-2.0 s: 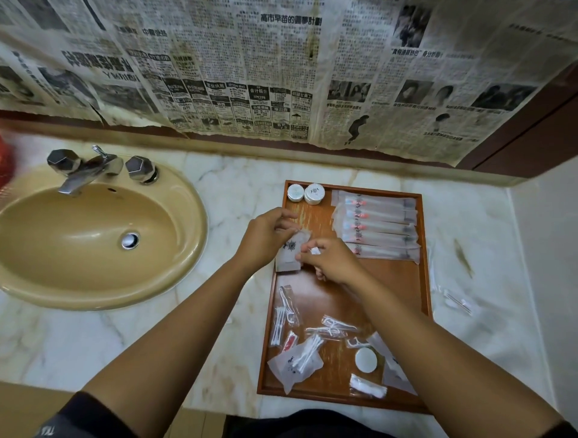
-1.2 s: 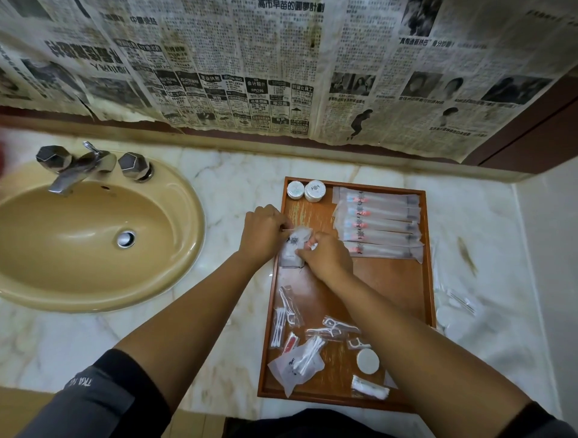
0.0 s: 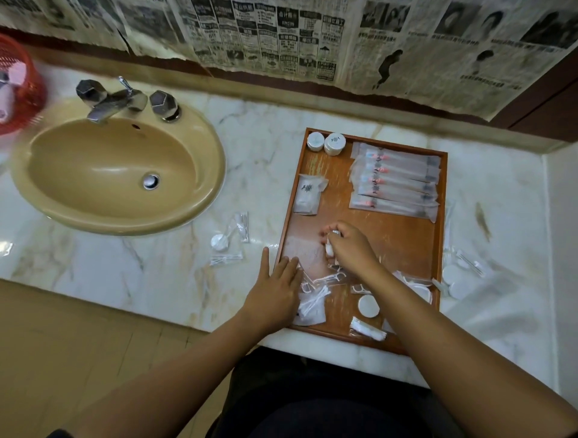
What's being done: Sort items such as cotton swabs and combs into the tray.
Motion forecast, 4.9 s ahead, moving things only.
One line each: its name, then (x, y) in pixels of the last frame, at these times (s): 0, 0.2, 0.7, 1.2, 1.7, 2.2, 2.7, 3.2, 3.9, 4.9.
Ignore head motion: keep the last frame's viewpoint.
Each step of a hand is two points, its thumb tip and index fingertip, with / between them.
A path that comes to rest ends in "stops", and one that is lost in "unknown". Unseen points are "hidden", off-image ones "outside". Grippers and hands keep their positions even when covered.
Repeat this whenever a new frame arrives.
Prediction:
clear packet of cotton swabs and balls: (331, 244) (329, 242) (301, 234) (301, 234) (307, 233) stops
clear packet of cotton swabs: (243, 227) (243, 227) (243, 227) (243, 227) (243, 227) (241, 227) (255, 218) (335, 236) (337, 228) (295, 247)
round white wrapped soap: (219, 242) (219, 242) (219, 242) (219, 242) (220, 241) (221, 239) (226, 238) (306, 266) (305, 272) (288, 272)
left hand: (291, 294)/(295, 268) (294, 281)/(300, 267) (281, 244)/(279, 237) (288, 246)/(290, 234) (227, 242)/(217, 230) (222, 241)/(214, 235) (230, 240)/(224, 240) (313, 266)/(308, 259) (308, 267)/(311, 265) (286, 270)/(288, 264)
right hand: (329, 231)/(320, 233) (334, 234)/(323, 230) (310, 233)/(317, 239) (315, 244)/(313, 234) (253, 230)/(258, 215) (249, 230)/(245, 221) (256, 230)/(254, 210) (335, 247)/(336, 231) (337, 242)/(334, 232) (305, 258)/(303, 256)

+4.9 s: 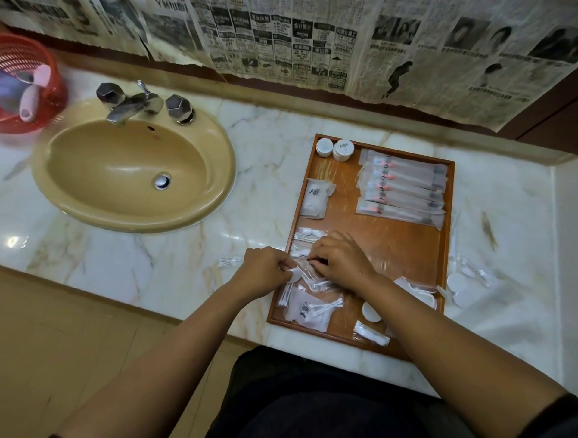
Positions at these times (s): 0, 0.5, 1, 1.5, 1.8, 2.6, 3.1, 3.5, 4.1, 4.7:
round white wrapped soap: (294, 274) (331, 224) (339, 203) (336, 172) (327, 144) stops
round white wrapped soap: (371, 312) (371, 312) (371, 312) (371, 312) (371, 312) (371, 312) (371, 312) (374, 312) (394, 264) (363, 233)
round white wrapped soap: (457, 283) (457, 283) (457, 283) (457, 283) (457, 283) (457, 283) (457, 283) (457, 283) (469, 295) (424, 250)
left hand: (292, 272)/(294, 266) (327, 231)/(330, 225) (342, 216)/(340, 191) (342, 175)/(329, 171) (337, 146)/(318, 148) (344, 160)/(330, 152) (374, 323)/(370, 306) (371, 321)/(374, 305) (401, 275)/(407, 250) (367, 237)/(374, 224)
right hand: (311, 261)/(309, 259) (342, 219)/(338, 226) (351, 201)/(348, 199) (358, 177)/(355, 176) (351, 218)/(347, 214) (362, 233)/(357, 225) (398, 323)/(411, 292) (411, 321)/(417, 293) (463, 300)/(479, 285) (432, 252)/(425, 242)

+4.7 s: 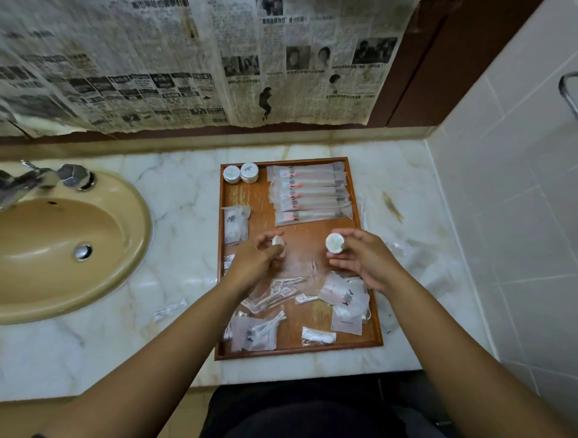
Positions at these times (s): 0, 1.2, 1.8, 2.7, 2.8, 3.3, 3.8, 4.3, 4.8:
round white wrapped soap: (278, 245) (209, 199) (213, 188) (227, 167) (227, 169) (231, 172) stops
round white wrapped soap: (335, 243) (237, 158) (248, 159) (256, 171) (256, 163) (248, 169) stops
left hand: (281, 247)/(284, 233) (217, 205)/(204, 186) (223, 191)/(210, 181) (237, 175)/(232, 158) (233, 177)/(229, 160) (232, 177)/(232, 170) (234, 173)/(229, 174) (235, 174)/(231, 174) (238, 181)/(231, 165)
right hand: (339, 243)/(332, 235) (237, 165)/(228, 162) (241, 156)/(237, 153) (261, 170)/(260, 167) (261, 160)/(261, 161) (252, 167)/(260, 172) (244, 176)/(244, 161) (245, 181)/(242, 163) (244, 182)/(243, 158)

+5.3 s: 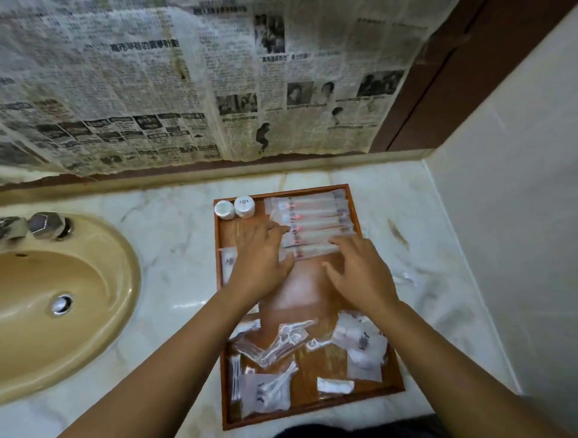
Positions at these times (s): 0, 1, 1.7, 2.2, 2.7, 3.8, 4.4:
round white wrapped soap: hidden (389, 295) (392, 287) (261, 267) (193, 289) (190, 304) (233, 296)
clear packet of cotton swabs: (404, 279) (406, 276) (418, 271) (324, 264) (260, 309) (237, 325) (245, 323)
left hand: (288, 255)/(285, 230) (376, 262)/(381, 250) (399, 291)/(397, 287) (261, 271)/(265, 260) (192, 289)/(196, 284) (185, 305)/(191, 294) (223, 307)/(224, 299)
right hand: (328, 264)/(333, 243) (411, 281)/(407, 268) (415, 276)/(420, 275) (323, 270)/(324, 265) (265, 314)/(264, 301) (247, 335)/(242, 325) (241, 283)/(242, 291)

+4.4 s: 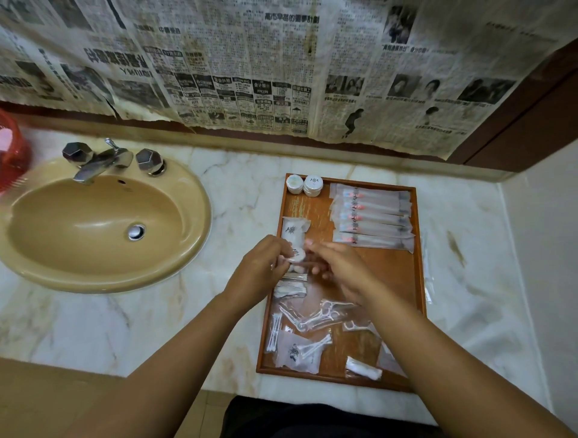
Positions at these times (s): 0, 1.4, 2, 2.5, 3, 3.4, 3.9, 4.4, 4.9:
round white wrapped soap: (296, 255) (316, 180) stops
clear packet of cotton swabs: hidden hidden (219, 308) (219, 308) (228, 311) (248, 286) (298, 270) (299, 268) (298, 264)
left hand: (285, 262)/(290, 254) (280, 205)/(286, 207) (240, 225)/(244, 218) (199, 327)/(193, 306) (215, 318)/(216, 318) (239, 296)/(237, 288) (287, 277)/(282, 276) (287, 269)/(285, 270) (278, 270)/(286, 259)
right hand: (308, 244)/(304, 252) (321, 174)/(320, 170) (291, 207)/(291, 204) (225, 315)/(225, 298) (229, 308)/(226, 303) (323, 284)/(320, 275) (358, 295)/(363, 283) (355, 289)/(360, 281) (354, 281)/(359, 276)

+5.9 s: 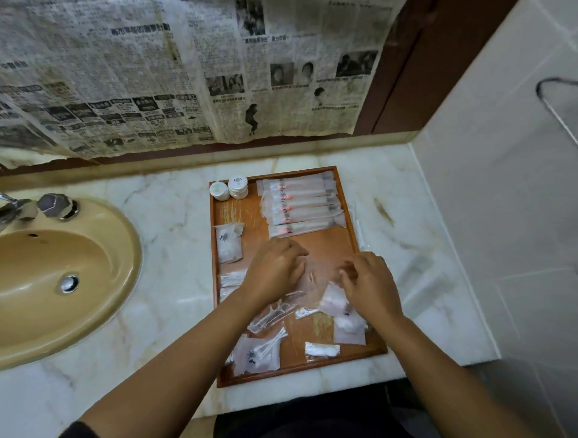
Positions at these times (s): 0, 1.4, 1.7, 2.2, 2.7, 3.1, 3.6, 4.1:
small clear packet of cotton swabs: hidden (395, 233) (398, 237) (391, 249) (389, 251) (393, 254) (351, 251) (337, 261)
small clear packet of cotton swabs: (370, 257) (370, 257) (370, 257) (373, 259) (379, 256) (382, 258) (341, 256) (332, 269)
thin clear packet of cotton swabs: (356, 224) hidden hidden (365, 229) (379, 231) (355, 219) (288, 245) (300, 256)
left hand: (299, 261)/(303, 254) (358, 219)/(350, 218) (361, 218)/(353, 219) (370, 238)/(350, 225) (368, 234)/(364, 236) (354, 222)/(349, 228) (281, 256)/(285, 254) (296, 262)/(294, 265)
right hand: (345, 273)/(347, 264) (394, 248)/(398, 246) (396, 251)/(400, 248) (381, 257)/(390, 255) (388, 258)/(393, 263) (387, 259)/(395, 263) (341, 256)/(345, 253) (343, 265)/(348, 269)

